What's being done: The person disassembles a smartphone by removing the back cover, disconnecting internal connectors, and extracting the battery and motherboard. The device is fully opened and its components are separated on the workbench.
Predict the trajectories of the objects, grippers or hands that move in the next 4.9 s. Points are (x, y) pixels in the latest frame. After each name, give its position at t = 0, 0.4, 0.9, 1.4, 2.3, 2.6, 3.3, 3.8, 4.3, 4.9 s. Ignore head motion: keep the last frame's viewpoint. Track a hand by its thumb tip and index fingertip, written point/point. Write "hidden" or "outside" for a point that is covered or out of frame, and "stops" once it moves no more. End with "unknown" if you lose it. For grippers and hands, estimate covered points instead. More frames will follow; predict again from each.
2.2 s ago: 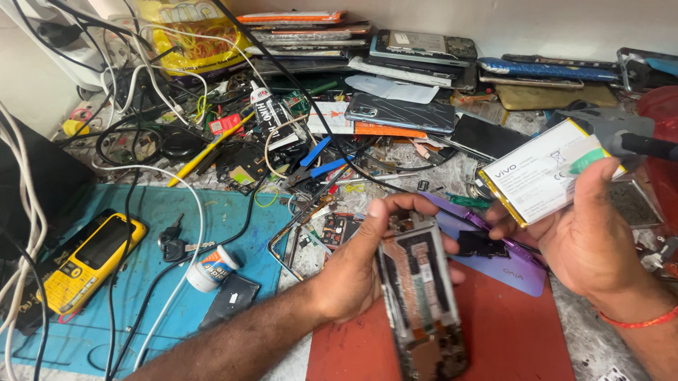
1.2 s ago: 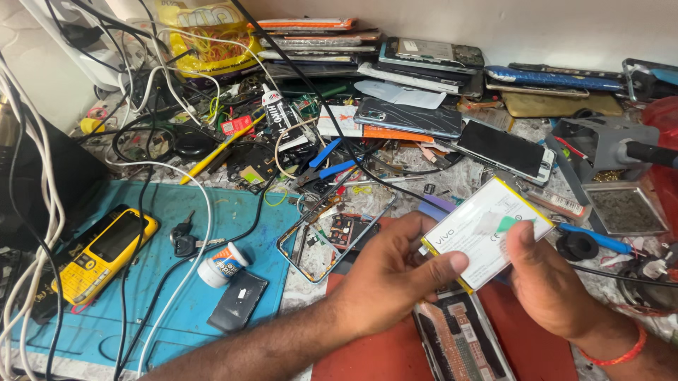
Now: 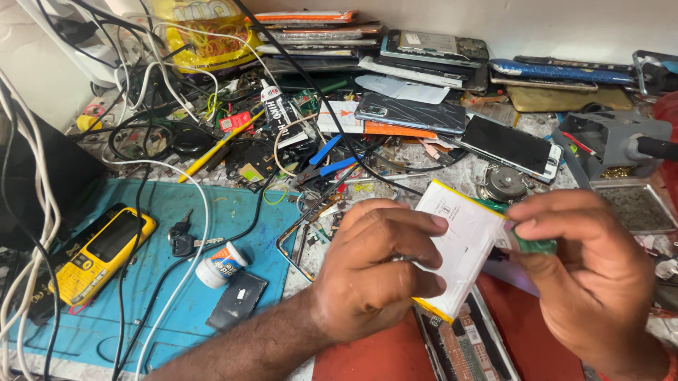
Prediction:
white Vivo battery with green pull tab: (453, 249) (445, 252) (446, 258) (446, 260) (445, 260) (446, 259) (447, 259) (446, 260) (442, 260) (439, 255)
left hand: (418, 280)/(434, 290) (434, 294)/(444, 285) (430, 303)/(436, 298) (435, 307)/(434, 300) (442, 299)/(434, 302) (437, 305)/(437, 301) (442, 298)/(433, 302) (445, 295)/(432, 302) (436, 302)/(433, 300) (446, 272)/(432, 242)
right hand: (521, 244)/(529, 230) (502, 268)/(510, 257) (487, 274)/(491, 262) (489, 276)/(498, 264) (489, 277)/(497, 271) (490, 275)/(497, 270) (494, 275)/(500, 267) (489, 275)/(499, 268) (486, 282)/(507, 256) (478, 265)/(476, 246)

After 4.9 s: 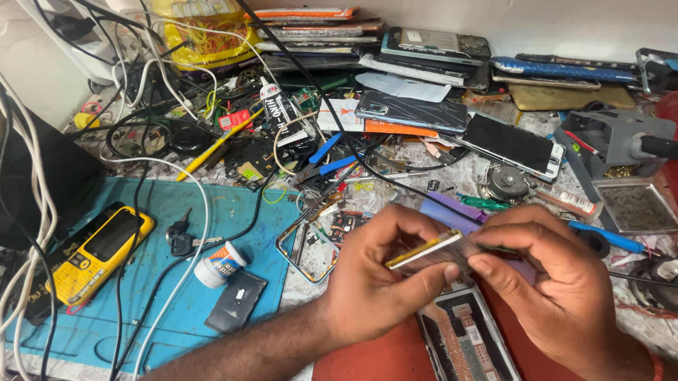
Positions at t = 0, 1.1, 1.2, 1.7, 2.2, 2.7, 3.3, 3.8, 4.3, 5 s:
white Vivo battery with green pull tab: (440, 255) (435, 254) (438, 257) (445, 264) (444, 266) (454, 233) (442, 177) (436, 181) stops
opened smartphone chassis: (463, 334) (463, 334) (463, 334) (463, 334) (463, 334) (463, 334) (463, 334) (469, 349) (461, 310) (479, 347)
left hand: (447, 272)/(433, 241) (440, 238)/(442, 229) (444, 247)/(444, 233) (444, 259)/(446, 238) (447, 256)/(443, 246) (427, 225)/(419, 190) (403, 183)/(397, 158) (444, 258)/(452, 231) (447, 288)/(463, 251) (436, 283)/(438, 260)
right hand: (479, 265)/(477, 245) (481, 275)/(467, 254) (492, 258)/(482, 231) (469, 270)/(466, 275) (460, 277)/(457, 275) (480, 238)/(465, 232) (456, 174)/(462, 158) outside/(509, 311) (513, 289)/(486, 245) (488, 312)/(465, 294)

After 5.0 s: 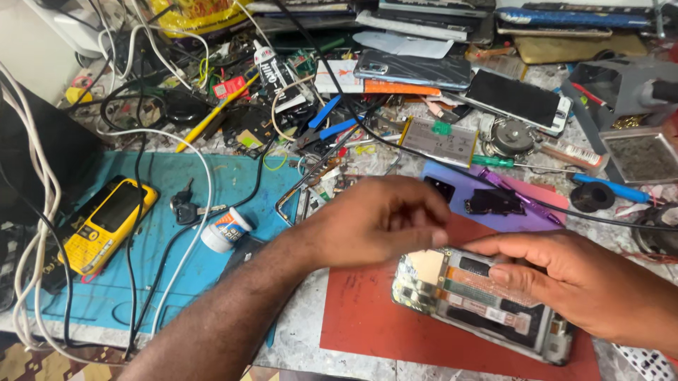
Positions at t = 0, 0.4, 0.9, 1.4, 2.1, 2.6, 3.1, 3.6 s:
opened smartphone chassis: (482, 300) (468, 301) (472, 296) stops
left hand: (440, 243)/(441, 222) (448, 294)/(430, 266) (435, 336)/(436, 237) (431, 329)/(428, 246) (433, 319)/(415, 243) (439, 322)/(426, 239) (440, 330)/(431, 245) (443, 334)/(429, 248)
right hand: (491, 272)/(468, 256) (479, 294)/(481, 271) (463, 327)/(469, 312) (466, 310)/(474, 305) (466, 289)/(477, 287) (461, 312)/(469, 285) (460, 295)/(477, 298) (479, 290)/(495, 289)

